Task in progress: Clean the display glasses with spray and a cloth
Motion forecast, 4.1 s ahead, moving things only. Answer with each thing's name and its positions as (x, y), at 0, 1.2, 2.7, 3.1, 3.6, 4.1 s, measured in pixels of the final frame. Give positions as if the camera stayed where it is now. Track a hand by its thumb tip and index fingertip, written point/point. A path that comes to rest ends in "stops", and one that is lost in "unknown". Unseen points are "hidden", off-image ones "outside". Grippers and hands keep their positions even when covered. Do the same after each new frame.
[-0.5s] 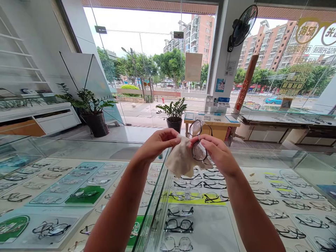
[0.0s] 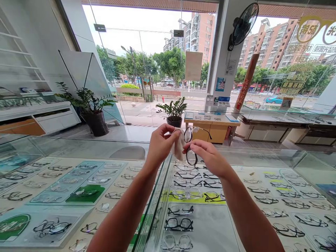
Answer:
beige cleaning cloth: (179, 145) (184, 146) (194, 136) (195, 139) (194, 134) (193, 138)
left hand: (182, 132)/(176, 133) (187, 136)/(187, 133) (188, 136)/(188, 144) (194, 138)/(189, 143) (186, 131)/(188, 135) (189, 132)/(190, 136)
right hand: (190, 144)/(184, 151) (189, 146)/(185, 153) (192, 142)/(187, 154) (190, 146)/(186, 157) (192, 145)/(187, 153) (190, 148)/(188, 158)

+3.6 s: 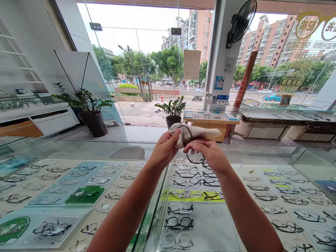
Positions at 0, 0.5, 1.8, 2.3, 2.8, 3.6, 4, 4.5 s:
black round-frame eyeglasses: (190, 146) (189, 149) (190, 149) (187, 152) (191, 155) (194, 158) (195, 156) (194, 154)
beige cleaning cloth: (191, 134) (190, 138) (188, 139) (189, 140) (190, 142) stops
left hand: (182, 130)/(185, 134) (186, 131)/(187, 136) (183, 132)/(184, 140) (185, 134)/(186, 143) (187, 138)/(190, 150) (187, 149)/(190, 148) (186, 140)/(190, 145) (186, 136)/(190, 143)
right hand: (189, 144)/(185, 152) (187, 147)/(185, 158) (188, 148)/(186, 159) (186, 150)/(183, 160) (187, 155)/(185, 165) (191, 157)/(190, 166) (191, 153)/(190, 164) (190, 152)/(190, 163)

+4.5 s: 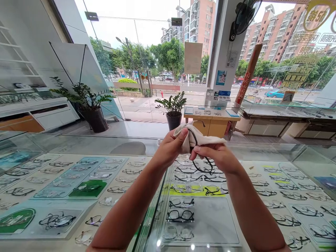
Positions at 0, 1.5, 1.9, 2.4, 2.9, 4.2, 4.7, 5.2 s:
black round-frame eyeglasses: (197, 150) (191, 146) (206, 133) (202, 136) (202, 132) stops
beige cleaning cloth: (194, 138) (192, 135) (187, 139) (191, 155) (194, 148) (202, 150) stops
left hand: (189, 131)/(192, 139) (184, 123)/(190, 131) (189, 129)/(192, 141) (192, 146)/(197, 158) (200, 140)/(200, 149) (205, 148)/(206, 142) (205, 142)/(203, 144) (203, 139)/(206, 140)
right hand: (193, 148)/(193, 159) (190, 144)/(186, 154) (209, 132)/(198, 140) (204, 133)/(194, 140) (202, 131)/(192, 135) (204, 132)/(203, 134) stops

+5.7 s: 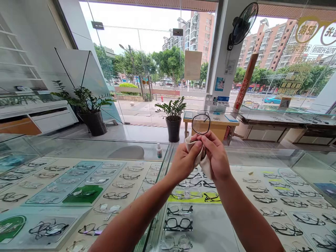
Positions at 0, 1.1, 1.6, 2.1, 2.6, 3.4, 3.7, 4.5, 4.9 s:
black round-frame eyeglasses: (200, 137) (202, 136) (202, 137) (202, 137) (203, 138) (218, 131) (216, 135) (204, 151) (204, 151)
beige cleaning cloth: (201, 156) (201, 158) (200, 158) (202, 158) (201, 157) (192, 146) (179, 142) (173, 141) (173, 142)
left hand: (203, 142)/(206, 142) (199, 143)/(202, 147) (202, 142)/(201, 153) (206, 149)/(204, 149) (204, 150)/(202, 152) (188, 134)/(188, 142) (187, 137)/(184, 144) (196, 159)/(187, 122) (197, 155)/(188, 133)
right hand: (204, 136)/(203, 140) (204, 136)/(205, 139) (204, 137)/(205, 140) (204, 137)/(205, 141) (204, 138)/(204, 141) (222, 128)/(220, 132) (221, 131)/(219, 136) (207, 143)/(205, 152) (207, 141)/(205, 152)

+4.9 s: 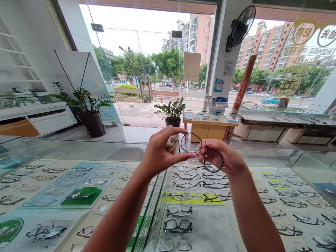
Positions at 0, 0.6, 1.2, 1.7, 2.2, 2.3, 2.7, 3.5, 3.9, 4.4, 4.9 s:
black round-frame eyeglasses: (202, 151) (193, 129) stops
beige cleaning cloth: (172, 143) (169, 135) (170, 135) stops
left hand: (195, 156)/(186, 133) (189, 135)/(173, 129) (189, 136)/(176, 128) (190, 138)/(178, 130) stops
right hand: (205, 142)/(203, 152) (203, 135)/(209, 124) (202, 136)/(208, 123) stops

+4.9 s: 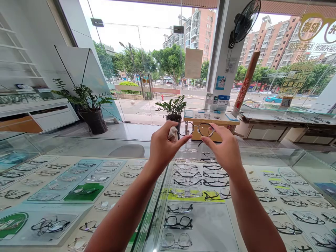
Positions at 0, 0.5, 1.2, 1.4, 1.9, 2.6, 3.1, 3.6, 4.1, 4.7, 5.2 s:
black round-frame eyeglasses: (196, 129) (197, 128) (196, 129) (197, 129) (197, 127) (198, 127) (196, 125) (197, 127) (202, 141) (202, 143) (207, 137)
beige cleaning cloth: (173, 134) (174, 135) (174, 135) (175, 135) (174, 134) (175, 135) (171, 134) (173, 134) (179, 143) (181, 141) (175, 134)
left hand: (191, 136)/(179, 130) (191, 137)/(180, 131) (192, 136)/(179, 132) (191, 136)/(180, 132) (191, 134)/(180, 124) (191, 134)/(181, 123) (188, 132)/(178, 121) (189, 134)/(181, 122) (193, 144)/(191, 130) (195, 147)/(193, 131) (189, 136)/(185, 124)
right hand: (201, 135)/(208, 123) (203, 135)/(209, 123) (201, 135)/(208, 124) (202, 135)/(210, 123) (203, 134)/(211, 121) (204, 135)/(214, 122) (221, 124)/(213, 126) (221, 125)/(211, 126) (204, 138)/(203, 141) (202, 142)/(203, 146) (208, 136)/(208, 139)

